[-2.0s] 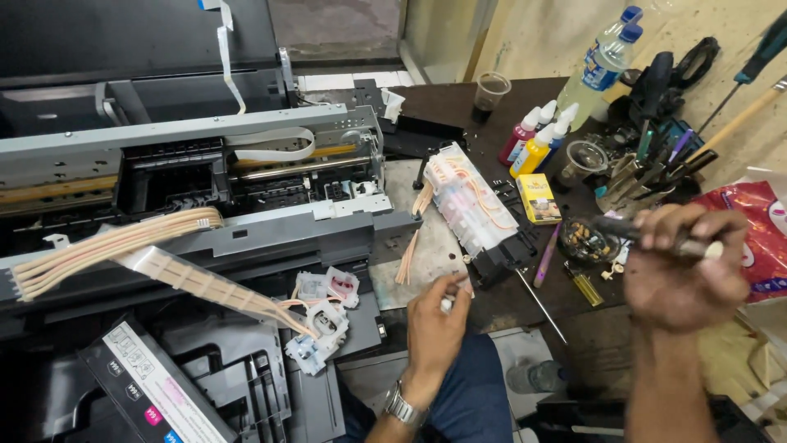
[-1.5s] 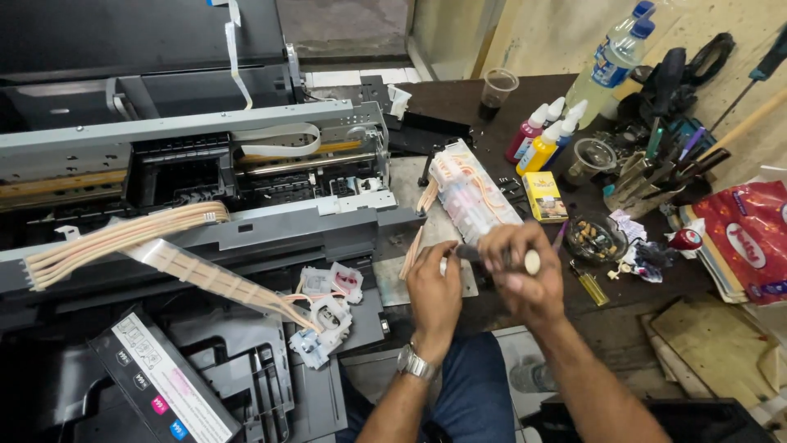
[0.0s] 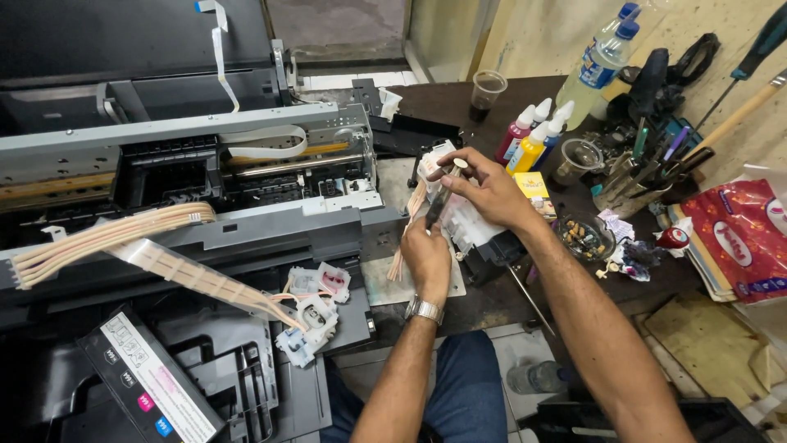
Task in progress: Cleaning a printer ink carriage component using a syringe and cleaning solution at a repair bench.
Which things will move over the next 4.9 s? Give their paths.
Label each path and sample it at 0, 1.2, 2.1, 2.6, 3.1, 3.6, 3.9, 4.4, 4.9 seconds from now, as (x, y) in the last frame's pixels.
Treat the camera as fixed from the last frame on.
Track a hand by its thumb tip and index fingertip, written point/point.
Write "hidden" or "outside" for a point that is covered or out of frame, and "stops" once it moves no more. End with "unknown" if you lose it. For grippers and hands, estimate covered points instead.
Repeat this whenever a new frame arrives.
syringe: (443, 192) (444, 195) (427, 196) (429, 192) (442, 182) (446, 180) (429, 186) (426, 188) (415, 193)
ink tank assembly with tubes: (472, 224) (472, 224) (454, 227) (447, 222) (448, 212) (450, 211) (446, 216) (448, 216) (455, 215)
small crumpled tissue wad: hidden hidden hidden (430, 259) (471, 276) (473, 276) (475, 279) hidden hidden
left hand: (437, 226)/(437, 222) (436, 229)/(438, 224) (433, 232)/(435, 224) (443, 239)/(434, 235) (511, 257)/(454, 241) (508, 259)/(457, 243) (503, 259)/(459, 245) (505, 258)/(464, 226) (499, 263)/(479, 246)
right hand: (440, 180)/(437, 159) (443, 185)/(440, 164) (416, 185)/(414, 164) (429, 173)/(409, 163) (438, 159)/(418, 155) (445, 152)/(427, 156) (419, 166)/(404, 169) (416, 166)/(401, 172) (409, 170)/(390, 174)

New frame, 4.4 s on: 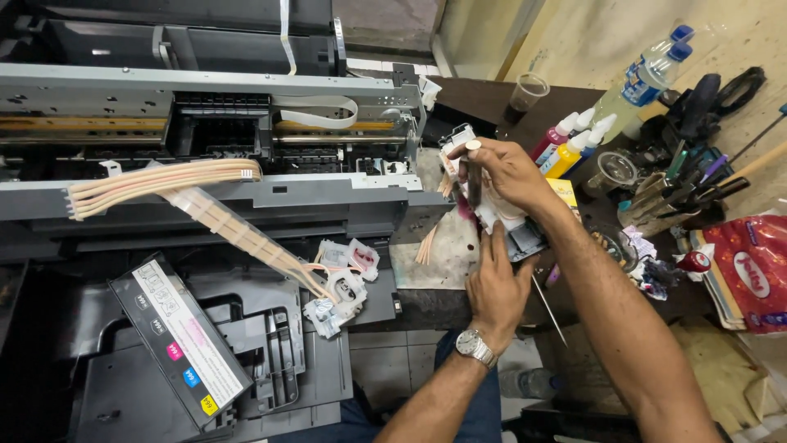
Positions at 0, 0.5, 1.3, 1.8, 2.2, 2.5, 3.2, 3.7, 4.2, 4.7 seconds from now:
syringe: (473, 177) (461, 181) (460, 179) (469, 168) (479, 139) (499, 132) (514, 145) (518, 148) (530, 143) (763, 172)
left hand: (538, 258)/(501, 221) (528, 263)/(510, 244) (528, 262)/(510, 247) (527, 260)/(510, 245) (527, 266)/(519, 245) (531, 263)/(522, 233) (467, 209)/(464, 203) (473, 211)/(471, 206) (470, 212)/(463, 204) (598, 241)/(601, 238)
right hand: (468, 153)/(451, 158) (459, 157)/(437, 158) (449, 146)/(445, 175) (468, 132)/(461, 177) (478, 120)/(461, 157) (480, 148)/(477, 122) (503, 146)/(504, 125) (505, 145)/(505, 128) (523, 142)/(522, 120) outside/(771, 156)

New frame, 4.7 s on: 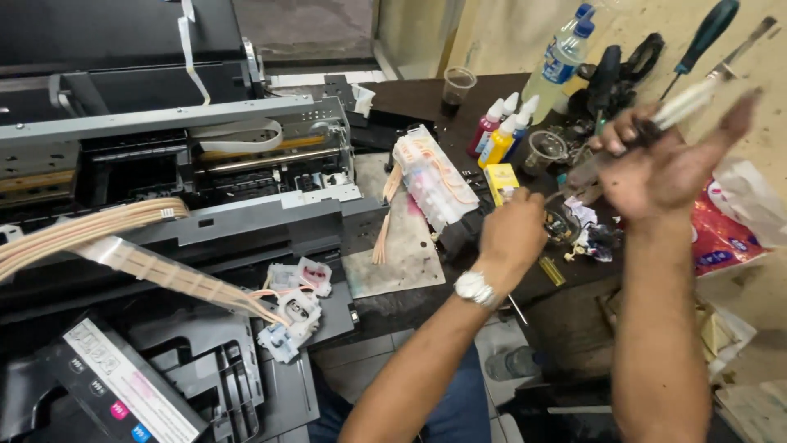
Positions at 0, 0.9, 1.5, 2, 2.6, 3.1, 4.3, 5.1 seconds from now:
syringe: (639, 135) (641, 182) (626, 187) (647, 206) (517, 299) (455, 283) (379, 229) (379, 229)
ink tank assembly with tubes: (439, 188) (439, 188) (439, 188) (439, 188) (439, 188) (439, 188) (446, 179) (460, 178)
small crumpled tissue wad: hidden hidden hidden hidden hidden (409, 345) (400, 341) (420, 278)
left hand: (534, 219)/(537, 215) (550, 213)/(551, 216) (565, 231)/(557, 219) (540, 217)/(547, 234) (456, 299)/(471, 321) (398, 311)/(408, 304) (407, 346)/(405, 332) (422, 287)/(414, 252)
right hand: (750, 108)/(644, 120) (706, 153)/(663, 164) (670, 162)/(660, 166) (722, 194)/(686, 193) (558, 300)/(561, 273) (472, 307)/(477, 288) (459, 230)/(496, 204) (483, 207)/(497, 175)

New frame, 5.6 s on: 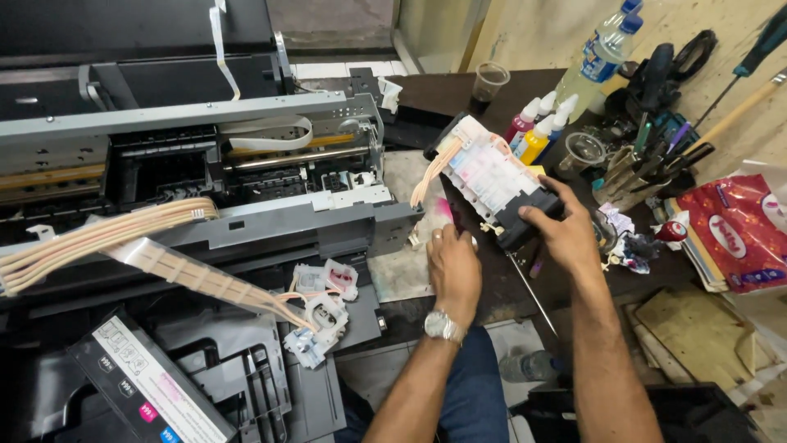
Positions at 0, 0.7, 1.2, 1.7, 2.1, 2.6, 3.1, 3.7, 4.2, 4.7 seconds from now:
ink tank assembly with tubes: (492, 180) (491, 181) (489, 186) (491, 183) (494, 182) (497, 184) (496, 182) (491, 192) (488, 195) (480, 195)
small crumpled tissue wad: (473, 242) (451, 216) (451, 216) (453, 204) (456, 209) (477, 255) (457, 201) (469, 264) (440, 250) (441, 251)
left hand: (473, 245)/(470, 250) (499, 302)/(496, 267) (472, 323)/(475, 293) (462, 240)/(462, 214) (458, 232)/(465, 223) (479, 306)/(479, 263) (468, 240)/(461, 207) (485, 313)/(472, 272) (468, 293)/(447, 256) (473, 304)/(454, 265)
right hand: (516, 209)/(539, 177) (522, 216)/(537, 183) (512, 228)/(533, 191) (513, 218)/(538, 179) (516, 216)/(539, 177) (523, 218)/(539, 181) (518, 215)/(542, 176) (518, 230)/(534, 206) (511, 226)/(531, 186) (483, 212)/(506, 192)

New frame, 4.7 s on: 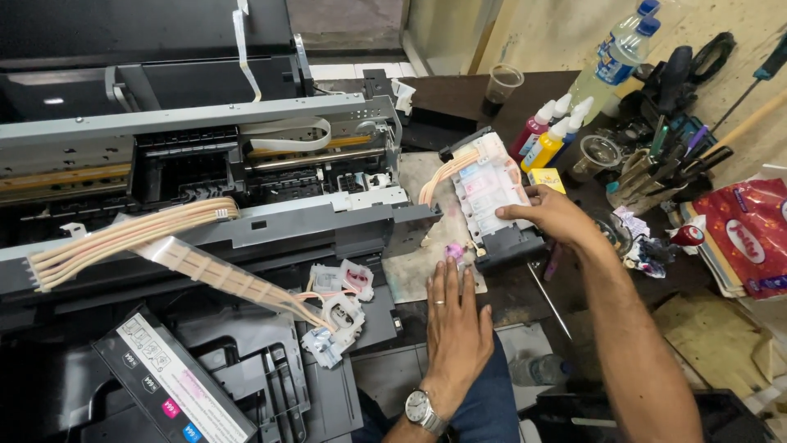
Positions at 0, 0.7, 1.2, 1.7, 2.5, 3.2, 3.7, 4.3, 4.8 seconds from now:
ink tank assembly with tubes: (494, 197) (505, 194) (505, 193) (509, 189) (496, 196) (487, 197) (495, 195) stops
left hand: (488, 306)/(469, 267) (482, 303)/(468, 269) (465, 288)/(458, 262) stops
right hand: (499, 214)/(520, 195) (517, 216)/(528, 180) (527, 221)/(526, 176) (532, 210)/(524, 165) (515, 214)/(512, 170) (501, 227)/(504, 176) (505, 215)/(506, 170) (499, 207)/(507, 167) (502, 204)/(502, 170)

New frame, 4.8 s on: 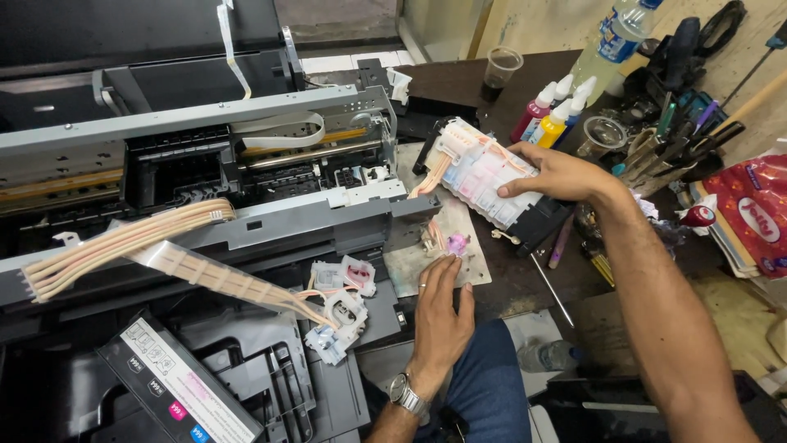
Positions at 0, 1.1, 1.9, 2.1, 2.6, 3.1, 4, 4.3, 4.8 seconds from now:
syringe: (425, 239) (425, 239) (425, 239) (425, 239) (438, 285) (436, 302) (485, 316) (491, 300) (476, 267)
ink tank assembly with tubes: (496, 181) (483, 182) (481, 183) (479, 183) (470, 183) (467, 182) (475, 188) stops
left hand: (465, 284)/(461, 260) (469, 292)/(465, 265) (471, 283)/(449, 251) (473, 272)/(449, 244) (461, 317)/(459, 307) (462, 347)/(461, 336) (446, 286)/(447, 276) (455, 235)/(455, 236) (447, 221)/(443, 211)
right hand: (502, 192)/(501, 157) (490, 198)/(493, 165) (489, 205)/(494, 150) (484, 205)/(493, 153) (477, 209)/(486, 151) (479, 204)/(494, 151) (467, 285)/(452, 274) (467, 261)/(455, 263) (518, 227)/(514, 210)

